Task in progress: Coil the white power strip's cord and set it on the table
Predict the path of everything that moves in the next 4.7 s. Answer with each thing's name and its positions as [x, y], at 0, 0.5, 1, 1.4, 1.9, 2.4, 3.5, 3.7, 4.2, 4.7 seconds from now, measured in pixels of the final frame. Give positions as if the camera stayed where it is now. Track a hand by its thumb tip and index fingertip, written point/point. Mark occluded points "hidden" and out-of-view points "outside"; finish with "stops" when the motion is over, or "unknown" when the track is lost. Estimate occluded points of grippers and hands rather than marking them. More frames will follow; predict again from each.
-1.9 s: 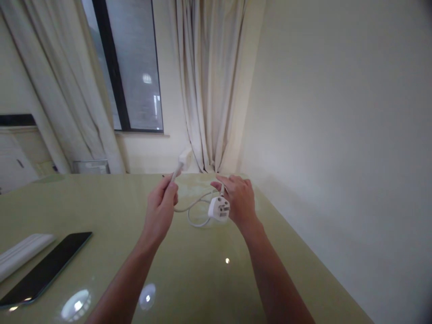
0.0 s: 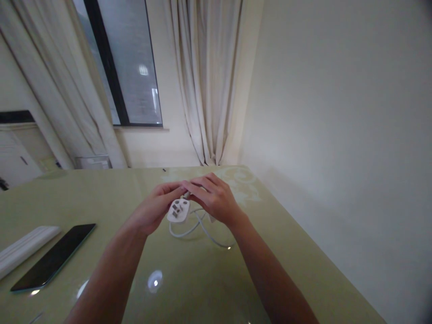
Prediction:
white power strip with cord and plug: [199, 214] [205, 209] [215, 197] [218, 203] [214, 208] [203, 207] [192, 222] [193, 226] [192, 227] [187, 213]
left hand: [189, 187]/[193, 189] [187, 183]/[188, 189] [180, 176]/[181, 183] [189, 179]/[193, 180] [203, 190]/[202, 194] [187, 178]/[191, 183] [184, 171]/[182, 182] [182, 170]/[181, 182] [182, 172]/[185, 182] [185, 178]/[190, 184]
right hand: [188, 196]/[181, 185] [201, 184]/[192, 184] [230, 161]/[227, 162] [221, 163]/[218, 164] [206, 170]/[205, 171] [200, 188]/[200, 184] [194, 206]/[195, 198] [189, 206]/[184, 207] [187, 216]/[185, 214] [180, 223]/[194, 218]

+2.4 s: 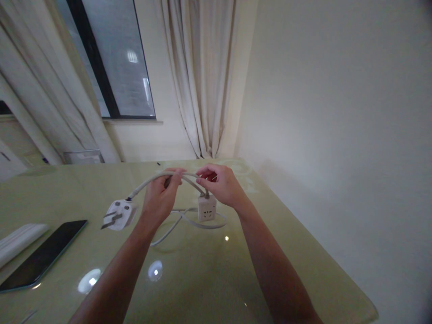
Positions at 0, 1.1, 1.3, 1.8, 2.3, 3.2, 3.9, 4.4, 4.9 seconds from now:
white power strip with cord and plug: [199, 200] [188, 215] [188, 220] [188, 221] [183, 206] [201, 188] [183, 195] [195, 207] [199, 236]
left hand: [182, 171]/[186, 176] [178, 163]/[177, 175] [175, 162]/[175, 175] [176, 165]/[180, 175] [179, 170]/[185, 177] [176, 168]/[180, 178] [140, 154]/[139, 164] [171, 162]/[171, 172] [171, 162]/[171, 172]
right hand: [196, 181]/[196, 177] [189, 199]/[190, 191] [184, 199]/[179, 201] [182, 209]/[180, 207] [175, 217]/[190, 211] [173, 204]/[195, 204] [186, 193]/[202, 205] [200, 213]/[211, 207] [197, 243]/[209, 232]

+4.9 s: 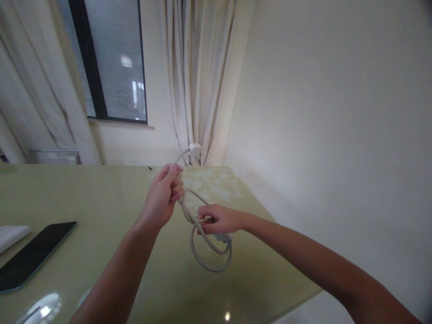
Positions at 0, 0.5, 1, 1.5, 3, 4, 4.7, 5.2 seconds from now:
white power strip with cord and plug: [201, 225] [196, 231] [202, 202] [192, 193] [188, 175] [180, 178] [180, 182] [184, 181]
left hand: [182, 164]/[180, 172] [190, 165]/[191, 174] [151, 157]/[152, 165] [125, 153]/[129, 160] [147, 160]/[142, 179] [156, 161]/[149, 179] [158, 160]/[159, 157] unknown
right hand: [197, 234]/[206, 226] [175, 236]/[196, 227] [229, 210]/[234, 215] [215, 192]/[223, 198] [223, 159]/[220, 174] [208, 170]/[207, 185] [200, 171]/[203, 186] [184, 182]/[199, 171]

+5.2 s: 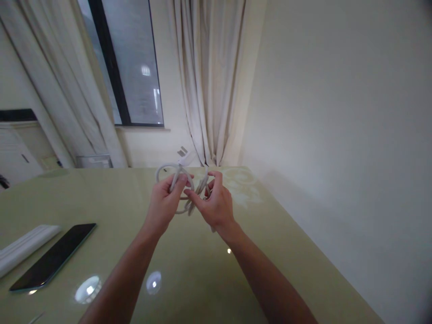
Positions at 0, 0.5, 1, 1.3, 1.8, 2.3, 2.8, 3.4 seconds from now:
white power strip with cord and plug: [189, 187] [196, 187] [203, 182] [201, 182] [199, 187] [210, 193] [214, 194] [198, 192]
right hand: [189, 189]/[206, 175] [195, 183]/[201, 176] [211, 175]/[213, 181] [205, 180]/[213, 180] [198, 186]/[207, 182] [212, 180]/[215, 182] [216, 176]/[217, 184] [209, 187]/[212, 186]

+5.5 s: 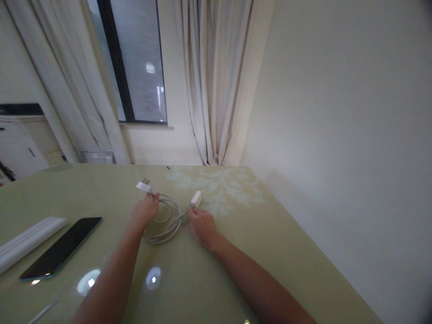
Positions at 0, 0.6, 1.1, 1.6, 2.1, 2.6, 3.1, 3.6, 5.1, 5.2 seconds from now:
white power strip with cord and plug: [169, 214] [167, 209] [132, 205] [135, 206] [133, 207] [133, 207] [136, 211] [196, 213] [201, 177] [201, 179]
right hand: [192, 217]/[186, 211] [195, 212]/[191, 202] [193, 213]/[189, 208] [192, 213]/[189, 210] [194, 211]/[191, 208] [196, 208]/[196, 206] [206, 205]/[204, 204] [216, 203]/[215, 200] [205, 175]/[208, 174] [202, 179]/[207, 175]

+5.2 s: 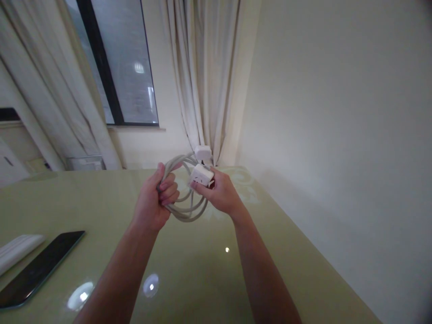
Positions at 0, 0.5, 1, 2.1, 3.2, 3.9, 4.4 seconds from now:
white power strip with cord and plug: [190, 184] [188, 179] [188, 187] [187, 186] [131, 168] [127, 181] [173, 178]
left hand: [163, 161]/[178, 164] [151, 160]/[165, 161] [153, 163]/[181, 167] [168, 169]/[187, 170] [35, 156]/[105, 149] [67, 167]/[73, 157] [160, 161]/[159, 164]
right hand: [192, 184]/[198, 179] [220, 156]/[222, 161] [198, 173]/[206, 169] [180, 188]/[194, 185] [174, 192]/[184, 179] [171, 223]/[170, 226] [204, 174]/[204, 184]

